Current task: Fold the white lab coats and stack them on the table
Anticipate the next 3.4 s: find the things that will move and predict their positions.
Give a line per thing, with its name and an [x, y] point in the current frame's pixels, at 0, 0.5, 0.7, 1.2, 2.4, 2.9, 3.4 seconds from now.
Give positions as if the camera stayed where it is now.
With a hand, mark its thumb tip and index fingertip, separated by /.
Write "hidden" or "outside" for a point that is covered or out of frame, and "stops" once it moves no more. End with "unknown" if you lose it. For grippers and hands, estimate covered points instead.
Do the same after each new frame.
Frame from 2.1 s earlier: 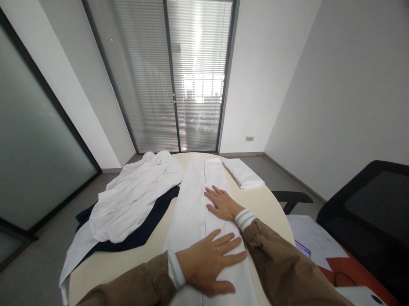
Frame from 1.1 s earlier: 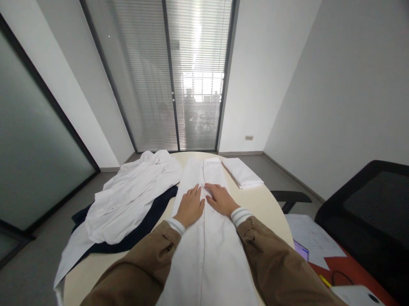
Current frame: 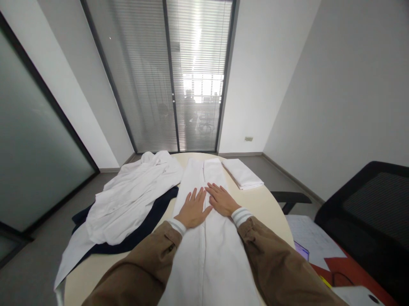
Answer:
left hand: [211, 208]/[206, 191] [227, 241]/[239, 234] [227, 249]/[248, 247] [217, 252]/[235, 258] [206, 228]/[209, 229] [207, 228]/[211, 229] [202, 236]/[204, 236]
right hand: [211, 197]/[205, 188] [218, 189]/[212, 187] [219, 189]/[212, 188] [217, 193]/[210, 193] [217, 192]/[212, 192] [214, 195]/[210, 194] [213, 196]/[209, 190]

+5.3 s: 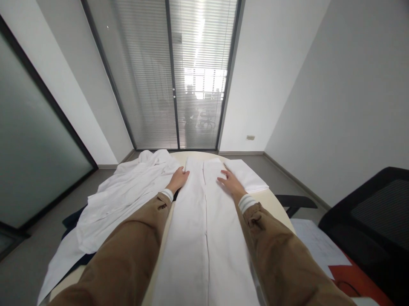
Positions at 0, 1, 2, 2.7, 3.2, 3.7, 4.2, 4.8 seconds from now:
white lab coat: [206, 223] [206, 218] [213, 268] [209, 269] [212, 257] [215, 246] [218, 240] [217, 233]
left hand: [188, 172]/[185, 168] [185, 153]/[185, 150] [171, 223]/[166, 223] [169, 263]/[179, 216] [180, 214]/[177, 200] [191, 197]/[185, 185] [192, 202]/[182, 184] [191, 204]/[187, 189]

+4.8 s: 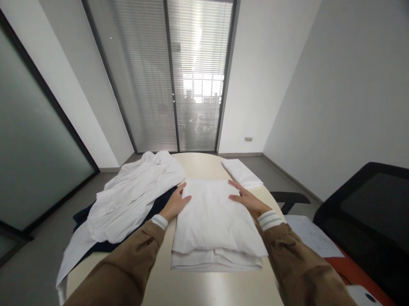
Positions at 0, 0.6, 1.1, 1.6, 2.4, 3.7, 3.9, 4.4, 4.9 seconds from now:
white lab coat: [214, 221] [214, 215] [211, 206] [210, 205] [211, 197] [206, 197] stops
left hand: [191, 197]/[187, 184] [191, 204]/[191, 193] [190, 198]/[191, 188] [190, 204]/[190, 193] [194, 218]/[191, 199] [188, 215]/[192, 214] [188, 215]/[192, 216] [188, 222]/[191, 213] [191, 224]/[196, 214]
right hand: [229, 196]/[227, 182] [227, 192]/[227, 181] [230, 192]/[227, 184] [228, 192]/[228, 180] [225, 200]/[229, 179] [217, 211]/[214, 200] [211, 222]/[203, 208] [211, 221]/[209, 219] [207, 223]/[211, 223]

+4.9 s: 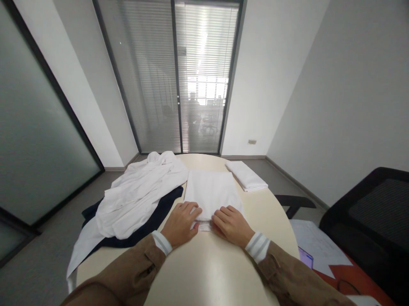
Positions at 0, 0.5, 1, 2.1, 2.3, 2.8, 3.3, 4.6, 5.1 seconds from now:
white lab coat: [212, 198] [212, 201] [212, 205] [213, 223] [213, 226] [214, 232] [215, 232] [211, 211] [215, 212]
left hand: [197, 224]/[202, 213] [197, 224]/[197, 225] [201, 232]/[199, 234] [211, 246]/[218, 222] [210, 220]/[212, 207] [200, 196]/[195, 186] [192, 192]/[189, 183] [194, 191]/[191, 183] [192, 202]/[193, 192]
right hand: [213, 223]/[217, 223] [213, 230]/[214, 228] [216, 230]/[207, 210] [208, 205]/[208, 188] [208, 207]/[207, 190] [218, 195]/[222, 186] [232, 192]/[231, 185] [232, 202]/[227, 188] [235, 202]/[230, 190]

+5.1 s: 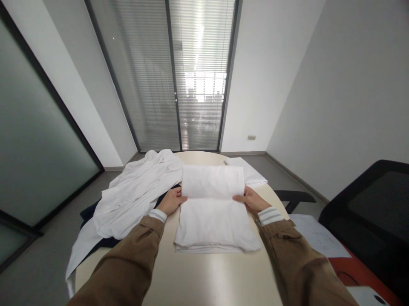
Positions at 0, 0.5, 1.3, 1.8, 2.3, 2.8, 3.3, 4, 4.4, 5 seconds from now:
left hand: [190, 200]/[191, 190] [190, 198]/[191, 193] [187, 197]/[183, 197] [185, 192]/[187, 192] [210, 223]/[213, 203] [220, 238]/[231, 218] [216, 216]/[213, 200] [213, 210]/[206, 194] [209, 207]/[202, 193] [207, 207]/[200, 193]
right hand: [233, 199]/[229, 187] [235, 204]/[232, 189] [235, 198]/[233, 194] [235, 200]/[239, 201] [237, 202]/[236, 203] [237, 192]/[232, 190] [217, 200]/[216, 192] [233, 192]/[230, 191] [238, 199]/[233, 191] [237, 198]/[234, 195]

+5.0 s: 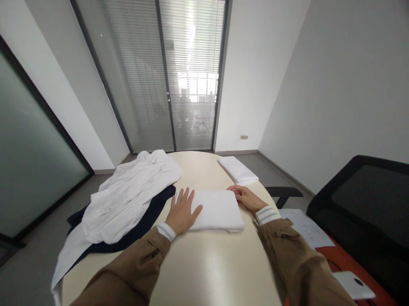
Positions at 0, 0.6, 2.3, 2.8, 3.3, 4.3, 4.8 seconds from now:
white lab coat: [209, 209] [209, 209] [209, 207] [204, 193] [205, 194] [226, 144] [239, 164]
left hand: [200, 206]/[193, 192] [207, 218]/[210, 199] unknown
right hand: [229, 196]/[226, 192] [227, 190]/[223, 189] [230, 185]/[234, 181] [225, 186]/[224, 184] [225, 195]/[224, 182] [237, 153]/[245, 146] [242, 168]/[251, 166]

